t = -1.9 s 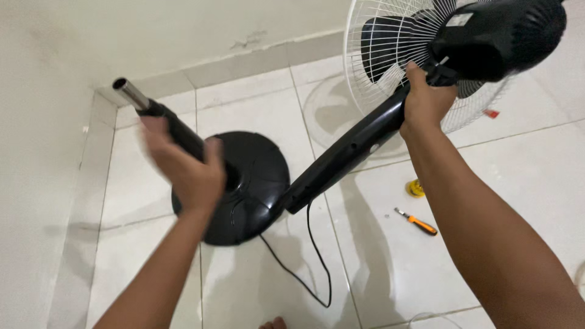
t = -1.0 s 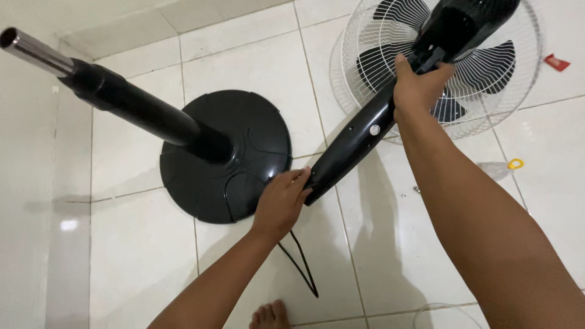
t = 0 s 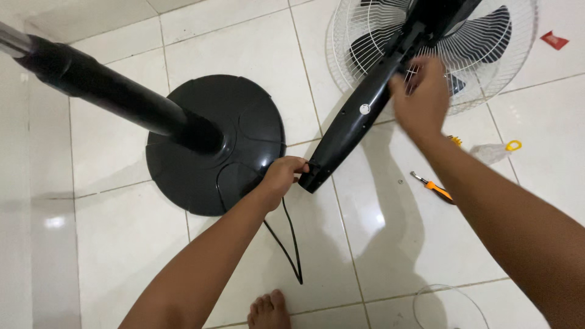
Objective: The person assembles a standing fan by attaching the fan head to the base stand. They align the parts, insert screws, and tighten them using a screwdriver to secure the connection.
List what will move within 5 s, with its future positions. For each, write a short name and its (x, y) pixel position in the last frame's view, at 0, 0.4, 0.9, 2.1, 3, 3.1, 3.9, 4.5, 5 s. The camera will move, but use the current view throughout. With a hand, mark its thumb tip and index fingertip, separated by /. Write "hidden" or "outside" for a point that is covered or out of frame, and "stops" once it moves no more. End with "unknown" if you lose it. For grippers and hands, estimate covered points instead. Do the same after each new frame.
black fan head with white grille: (409, 46) (415, 46) (445, 19) (433, 24) (433, 19) stops
black power cord with plug: (298, 272) (299, 266) (301, 262) (322, 267) (311, 269) (307, 268) (327, 241) (325, 232) (309, 260)
left hand: (300, 160)/(305, 170) (297, 146)/(300, 159) (310, 132)/(316, 149) (334, 143)/(330, 143) (330, 134)/(328, 140) (328, 134)/(326, 142) (329, 139)/(334, 139) (331, 140)/(330, 139) (319, 151)/(317, 161)
right hand: (394, 80)/(413, 67) (346, 152)/(349, 137) (352, 144)/(345, 133) (356, 147)/(338, 130) (357, 146)/(337, 128) (358, 146)/(337, 128) (358, 147)/(338, 126) (359, 145)/(337, 123) (354, 151)/(332, 124)

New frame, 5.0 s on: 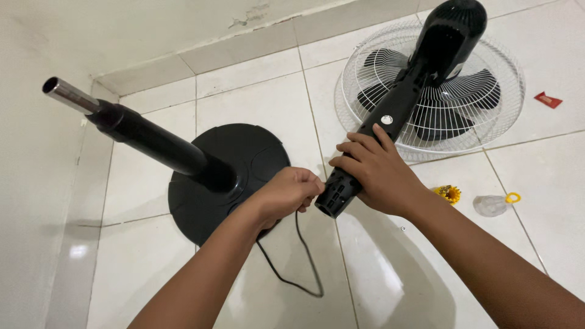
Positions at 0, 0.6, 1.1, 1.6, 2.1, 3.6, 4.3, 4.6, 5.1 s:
black fan head with white grille: (413, 80) (415, 81) (411, 102) (429, 95) (396, 130) (363, 90) stops
black fan stand with round base: (219, 177) (219, 177) (219, 177) (219, 177) (219, 177) (219, 177) (240, 177) (240, 180) (213, 187)
black power cord with plug: (313, 292) (296, 176) (273, 261) (330, 198) hidden (288, 193) (273, 123) (277, 121) (331, 163)
left hand: (322, 185)/(320, 194) (288, 164)/(265, 189) (323, 199)/(313, 223) (316, 220)/(293, 247) (327, 147)/(329, 151) (281, 256)/(285, 225) (242, 197)/(249, 181) (234, 175)/(230, 165) (209, 177)/(205, 169)
right hand: (353, 186)/(333, 162) (353, 188)/(335, 164) (334, 180)/(331, 190) (377, 177)/(369, 194) (299, 269)/(318, 235) (256, 262)/(258, 242) (302, 243)/(317, 248) (315, 240)/(322, 237) (371, 210)/(383, 209)

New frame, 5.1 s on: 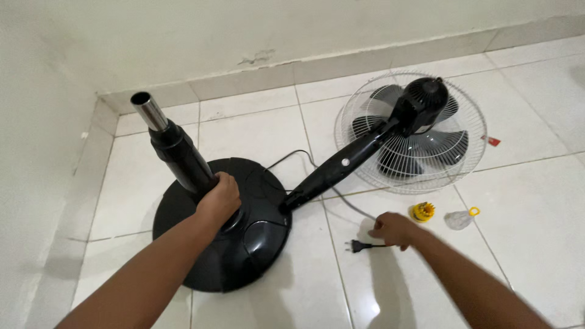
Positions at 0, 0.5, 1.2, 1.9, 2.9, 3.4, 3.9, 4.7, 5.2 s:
black fan head with white grille: (388, 130) (388, 130) (394, 132) (393, 132) (414, 130) (413, 130) (418, 124) (418, 129) (416, 131)
black fan stand with round base: (218, 208) (226, 205) (230, 200) stops
black power cord with plug: (334, 190) (326, 117) (354, 152) (336, 181) (354, 191) (350, 192) (352, 190) (349, 191) (342, 201)
left hand: (225, 198)/(221, 190) (234, 203)/(230, 190) (341, 225)/(332, 230) (335, 207)/(339, 226) (371, 224)/(380, 235) (367, 228)/(374, 235) (376, 226)/(379, 228) (374, 233)/(375, 229) (360, 235)/(364, 228)
right hand: (371, 234)/(379, 233) (378, 140)/(370, 144) (374, 120)/(366, 128) (371, 163)/(368, 166) (409, 169)/(399, 173) (401, 173)/(395, 177) (388, 174)/(388, 182) (399, 178)/(382, 193) (370, 204)/(369, 215)

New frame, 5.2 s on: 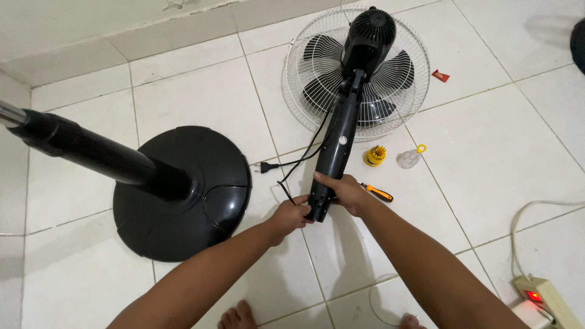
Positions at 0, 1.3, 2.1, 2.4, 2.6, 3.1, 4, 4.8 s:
black fan head with white grille: (353, 91) (347, 96) (345, 96) (343, 94) (345, 93) (343, 91) (343, 90) (358, 77)
black power cord with plug: (289, 174) (283, 178) (290, 175) (291, 179) (290, 182) (292, 183) (278, 187) (261, 159)
left hand: (310, 208)/(315, 199) (304, 207)/(297, 223) (315, 208)/(311, 222) (316, 211)/(311, 227) (313, 215)/(307, 232) (311, 218)/(303, 235) (268, 180)/(270, 199) (235, 144)/(249, 174)
right hand: (317, 174)/(318, 184) (314, 176)/(317, 187) (312, 173)/(319, 185) (313, 171)/(320, 184) (312, 170)/(317, 183) (310, 166)/(316, 179) (314, 163)/(316, 178) (291, 167)/(287, 158)

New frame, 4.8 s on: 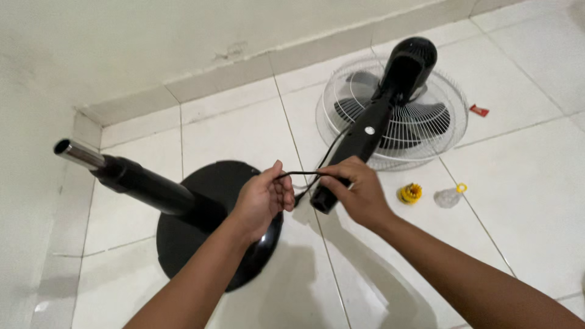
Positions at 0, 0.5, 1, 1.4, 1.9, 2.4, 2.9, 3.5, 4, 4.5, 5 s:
black fan head with white grille: (385, 102) (387, 103) (385, 107) (383, 106) (381, 103) (372, 98) (370, 95) (371, 104) (376, 121) (375, 123) (381, 134)
black power cord with plug: (300, 173) (307, 228) (317, 205) (312, 196) (319, 171) (318, 85) (321, 85) (324, 112) (311, 161) stops
orange and black screwdriver: (408, 223) (408, 223) (408, 223) (408, 223) (408, 223) (408, 223) (408, 223) (408, 223) (404, 214) (402, 189) (388, 189)
left hand: (279, 159)/(290, 185) (323, 168)/(320, 182) (324, 165)/(326, 178) (322, 166)/(325, 181) (320, 183)/(320, 189) (329, 173)/(337, 177) (337, 167)/(343, 170) (321, 190)/(323, 199) (331, 203)/(317, 190) (350, 195)/(348, 196) (368, 213)/(350, 203)
right hand: (326, 181)/(323, 173) (331, 176)/(327, 172) (343, 173)/(338, 177) (341, 180)/(335, 177) (337, 181)/(333, 176) (342, 171)/(344, 165) (349, 169)/(346, 163) (350, 191)/(350, 186) (407, 226)/(417, 217) (408, 200)/(411, 200) (397, 195)/(394, 196)

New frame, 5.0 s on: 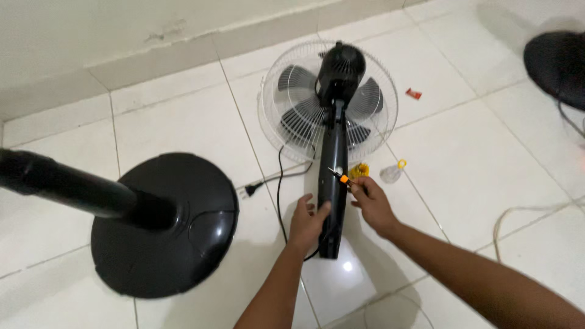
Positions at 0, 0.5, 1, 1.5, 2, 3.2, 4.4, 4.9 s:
black fan head with white grille: (336, 126) (311, 116) (284, 125) stops
orange and black screwdriver: (346, 180) (321, 164) (336, 170) (328, 175) hidden (323, 177) (316, 174) (318, 170)
left hand: (328, 205)/(310, 196) (326, 198)/(311, 195) (317, 193)/(307, 195) (311, 185)/(310, 187) (312, 184)/(314, 186) (300, 179)/(311, 184) (287, 180)/(308, 184) (287, 180)/(309, 187)
right hand: (354, 185)/(351, 185) (329, 170)/(325, 169) (343, 174)/(342, 166) (329, 177)/(332, 172) (317, 173)/(333, 175) (324, 179)/(323, 173) (315, 171)/(319, 163) (316, 169)/(316, 162)

